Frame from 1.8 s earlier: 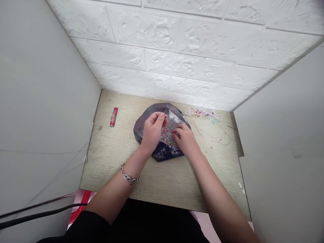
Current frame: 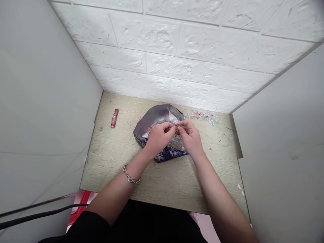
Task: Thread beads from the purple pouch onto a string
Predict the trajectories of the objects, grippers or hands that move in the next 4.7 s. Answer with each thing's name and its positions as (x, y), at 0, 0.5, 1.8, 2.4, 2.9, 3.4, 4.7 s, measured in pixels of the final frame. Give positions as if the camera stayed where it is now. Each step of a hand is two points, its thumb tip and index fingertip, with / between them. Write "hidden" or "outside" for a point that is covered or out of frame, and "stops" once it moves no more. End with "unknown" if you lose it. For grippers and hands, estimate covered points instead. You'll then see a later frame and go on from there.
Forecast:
thin clear beading string: (176, 126) (176, 126) (166, 117) (163, 116) (163, 117) (166, 118) (176, 127)
left hand: (175, 128)/(176, 134) (175, 128)/(176, 134) (165, 117)/(167, 124) (161, 115)/(163, 122) (162, 116)/(163, 123) (164, 117)/(165, 125) (175, 129)/(174, 137)
right hand: (178, 127)/(177, 126) (179, 128)/(176, 126) (179, 133)/(175, 134) (180, 134)/(176, 134) (175, 134)/(171, 133) (172, 131)/(171, 133) (179, 126)/(178, 124)

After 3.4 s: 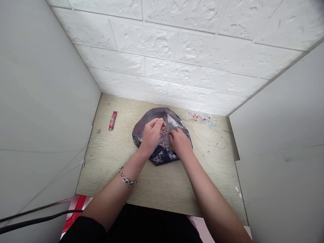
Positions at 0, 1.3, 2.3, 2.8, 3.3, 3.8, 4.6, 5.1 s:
thin clear beading string: (165, 121) (175, 130) (176, 130) (175, 130) (176, 131) (176, 128) (166, 119) (164, 119)
left hand: (163, 120)/(164, 128) (173, 132)/(172, 140) (175, 132)/(174, 140) (174, 131)/(173, 140) (176, 131)/(170, 142) (176, 129)/(180, 134) (163, 119)/(166, 122) (161, 118)/(164, 121)
right hand: (171, 134)/(170, 136) (177, 129)/(176, 127) (177, 129)/(175, 128) (176, 130)/(173, 128) (177, 130)/(173, 132) (181, 131)/(175, 129) (167, 137)/(172, 127) (160, 139)/(158, 140)

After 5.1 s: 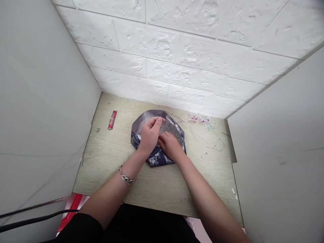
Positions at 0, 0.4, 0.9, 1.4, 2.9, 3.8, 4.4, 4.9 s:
thin clear beading string: (164, 119) (146, 114) (146, 114) (145, 114) (169, 129) (171, 130) stops
left hand: (161, 119)/(164, 122) (145, 114)/(146, 115) (145, 115)/(145, 115) (145, 115)/(145, 115) (168, 132)/(165, 137) (169, 132)/(169, 138) (171, 133)/(170, 140) (172, 131)/(168, 140)
right hand: (159, 140)/(157, 140) (165, 134)/(166, 136) (163, 126)/(160, 128) (162, 124)/(160, 125) (173, 130)/(172, 130) (174, 130)/(172, 130) (173, 131)/(173, 132) (174, 130)/(173, 134)

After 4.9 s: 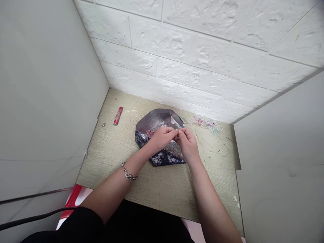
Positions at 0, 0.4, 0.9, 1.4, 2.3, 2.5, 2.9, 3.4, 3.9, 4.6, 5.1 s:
left hand: (178, 131)/(173, 140) (179, 131)/(173, 138) (178, 135)/(177, 138) (181, 133)/(180, 136) (180, 134)/(179, 139) (180, 134)/(178, 140) (180, 134)/(178, 139) (180, 133)/(178, 138) (179, 131)/(178, 136) (180, 133)/(178, 132) (182, 135)/(181, 133)
right hand: (180, 131)/(179, 134) (181, 132)/(178, 134) (189, 128)/(184, 135) (184, 129)/(183, 129) (182, 131)/(182, 128) (181, 131)/(182, 128) (182, 131)/(182, 128) (180, 132)/(181, 129) (180, 133)/(180, 130) (181, 132)/(182, 130) (181, 134)/(182, 134)

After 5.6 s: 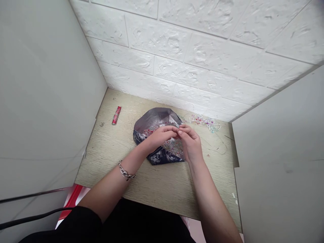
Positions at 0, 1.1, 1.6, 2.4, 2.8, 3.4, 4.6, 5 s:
thin clear beading string: (178, 131) (172, 124) (163, 116) (161, 116) (163, 117) (155, 115) stops
left hand: (178, 134)/(181, 136) (171, 125)/(172, 128) (161, 116)/(162, 119) (160, 116)/(160, 119) (161, 116)/(161, 119) (154, 115)/(155, 117) (152, 115)/(152, 117) (152, 115)/(152, 117)
right hand: (180, 132)/(180, 131) (180, 142)/(177, 145) (176, 140)/(172, 138) (172, 136)/(170, 138) (172, 135)/(171, 137) (174, 134)/(173, 135) (171, 126)/(167, 128) (170, 125)/(168, 128)

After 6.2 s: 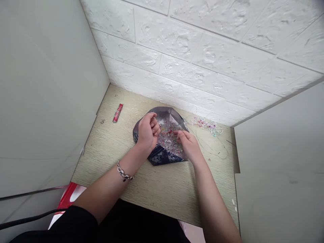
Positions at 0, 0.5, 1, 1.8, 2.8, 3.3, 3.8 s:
thin clear beading string: (156, 115) (156, 115) (156, 114) (155, 114) (173, 121) (183, 130) (182, 130)
left hand: (156, 115)/(156, 117) (157, 115)/(157, 117) (155, 115)/(155, 117) (155, 115)/(155, 117) (172, 121)/(174, 125) (179, 134)/(183, 136) (180, 134)/(182, 136)
right hand: (179, 131)/(177, 139) (173, 135)/(170, 144) (166, 143)/(168, 152) (173, 139)/(169, 140) (176, 135)/(172, 135) (187, 131)/(185, 130) (185, 132)/(183, 131)

